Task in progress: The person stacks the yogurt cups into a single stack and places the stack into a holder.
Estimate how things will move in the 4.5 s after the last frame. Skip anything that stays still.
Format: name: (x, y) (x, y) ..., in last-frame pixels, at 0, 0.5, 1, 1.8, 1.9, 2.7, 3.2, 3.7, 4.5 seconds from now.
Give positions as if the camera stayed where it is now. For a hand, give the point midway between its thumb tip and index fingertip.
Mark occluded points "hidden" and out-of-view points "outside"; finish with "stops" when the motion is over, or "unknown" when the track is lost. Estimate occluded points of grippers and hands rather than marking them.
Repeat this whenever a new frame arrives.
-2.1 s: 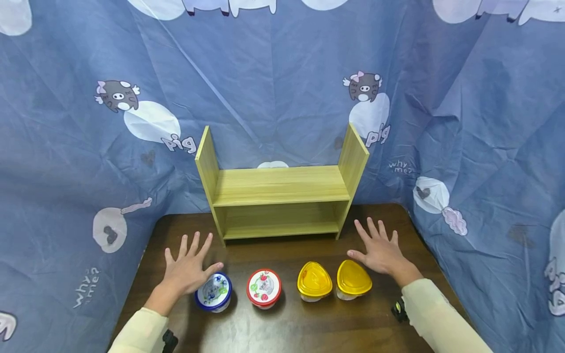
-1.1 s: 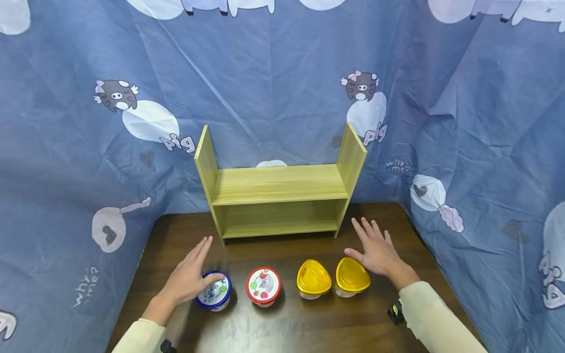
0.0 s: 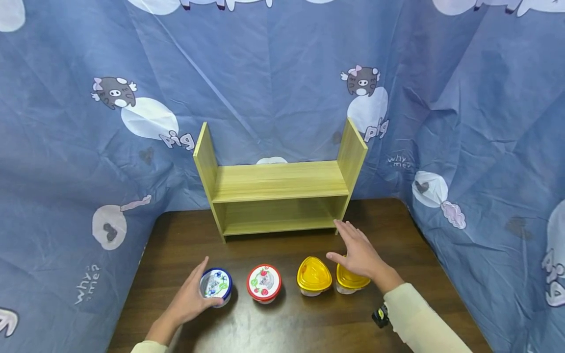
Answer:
left hand: (217, 273) (216, 275) (215, 276) (213, 284) (213, 285) (216, 283) (216, 284) (217, 283) (224, 284)
right hand: (326, 234) (310, 240) (299, 245) (270, 267) (270, 269) (263, 276) (263, 276) (264, 277) (264, 271)

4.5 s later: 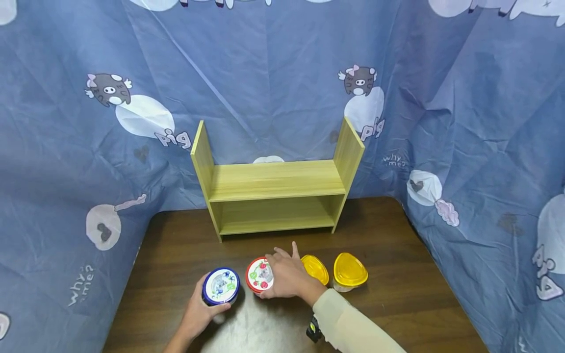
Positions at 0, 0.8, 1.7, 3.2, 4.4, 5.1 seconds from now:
blue-lidded round yogurt cup: (221, 289) (231, 288) (234, 290) (236, 296) (242, 296) (243, 297)
red-lidded round yogurt cup: (262, 277) (262, 260) (246, 262) (236, 277) stops
left hand: (221, 283) (231, 282) (234, 282) (242, 284) stops
right hand: (262, 270) (261, 253) (245, 254) (236, 267) (257, 271) (283, 266)

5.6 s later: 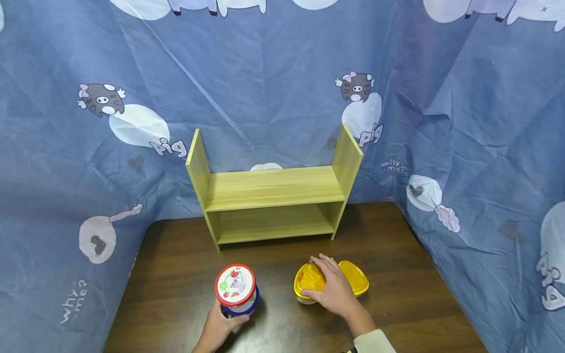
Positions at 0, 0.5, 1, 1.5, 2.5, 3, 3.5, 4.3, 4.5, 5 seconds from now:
yellow-lidded triangular yogurt cup: (310, 283) (311, 283) (310, 283) (310, 283) (310, 281) (311, 274) (312, 269) (310, 259) (309, 257) (308, 255)
right hand: (302, 270) (307, 275) (307, 276) (306, 277) (306, 274) (307, 266) (306, 261) (305, 251) (304, 250) (303, 247)

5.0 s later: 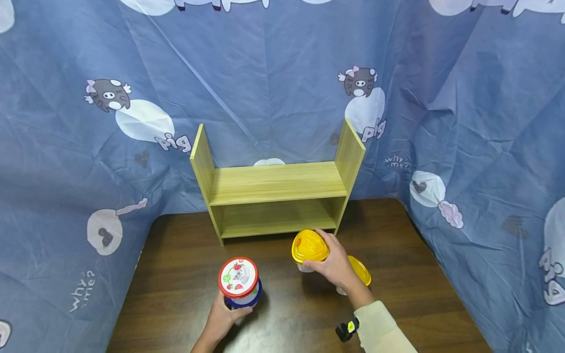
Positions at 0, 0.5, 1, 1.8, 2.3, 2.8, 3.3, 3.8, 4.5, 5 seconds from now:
red-lidded round yogurt cup: (239, 279) (240, 280) (239, 280) (246, 277) (252, 276) (252, 281) (252, 287) stops
yellow-lidded triangular yogurt cup: (310, 249) (307, 247) (301, 245) (284, 242) (273, 238) (254, 250) (249, 258) stops
left hand: (242, 287) (242, 287) (242, 287) (248, 285) (254, 282) stops
right hand: (305, 242) (306, 239) (299, 237) (283, 234) (272, 232) (254, 241) (249, 249) stops

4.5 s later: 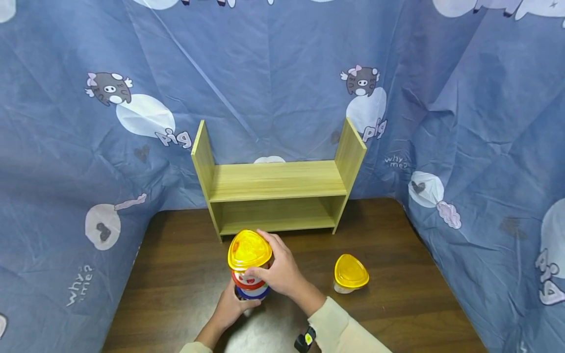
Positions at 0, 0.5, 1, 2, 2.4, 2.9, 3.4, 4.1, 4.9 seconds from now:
right hand: (250, 246) (250, 246) (250, 245) (262, 245) (277, 247) (294, 248) (324, 258) (338, 263) (345, 268)

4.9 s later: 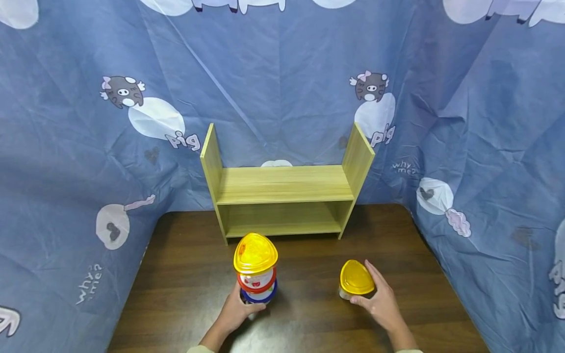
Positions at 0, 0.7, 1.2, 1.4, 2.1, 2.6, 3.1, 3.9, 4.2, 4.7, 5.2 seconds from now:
yellow-lidded triangular yogurt cup: (356, 279) (356, 279) (356, 279) (356, 279) (356, 279) (355, 279) (355, 278) (353, 271) (353, 262) (353, 250) (353, 237)
right hand: (351, 274) (351, 275) (350, 273) (350, 273) (350, 273) (350, 273) (350, 273) (348, 266) (348, 257) (349, 245) (348, 233)

